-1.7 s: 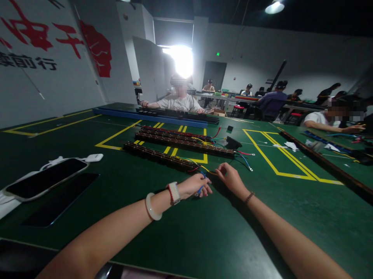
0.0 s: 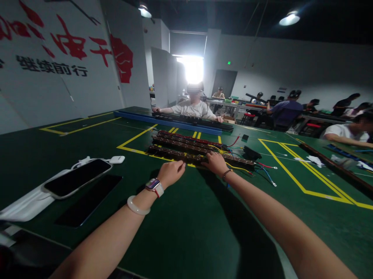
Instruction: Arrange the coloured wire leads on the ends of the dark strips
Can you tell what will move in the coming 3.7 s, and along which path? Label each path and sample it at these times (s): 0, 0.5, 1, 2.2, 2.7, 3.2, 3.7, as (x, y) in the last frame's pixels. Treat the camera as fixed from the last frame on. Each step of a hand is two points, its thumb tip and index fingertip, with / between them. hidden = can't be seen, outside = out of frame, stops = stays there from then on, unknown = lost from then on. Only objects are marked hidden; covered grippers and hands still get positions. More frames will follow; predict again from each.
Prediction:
dark strip with coloured wire leads: (185, 159) (187, 156) (188, 154) (291, 205) (285, 192) (294, 193) (316, 196)
dark strip with coloured wire leads: (198, 151) (198, 151) (198, 150) (297, 199) (292, 188) (303, 190) (323, 194)
dark strip with coloured wire leads: (191, 142) (191, 141) (193, 143) (300, 189) (297, 181) (308, 185) (330, 189)
left hand: (185, 165)/(182, 171) (193, 163)/(191, 149) (194, 160)/(192, 147) (291, 212)/(282, 179) (206, 171)/(209, 160) (187, 173)/(190, 164) (188, 173)/(189, 169)
right hand: (202, 164)/(206, 159) (205, 144)/(210, 140) (206, 148)/(210, 145) (307, 195)/(312, 188) (267, 187)/(259, 175) (275, 180)/(271, 169) (294, 177)/(294, 172)

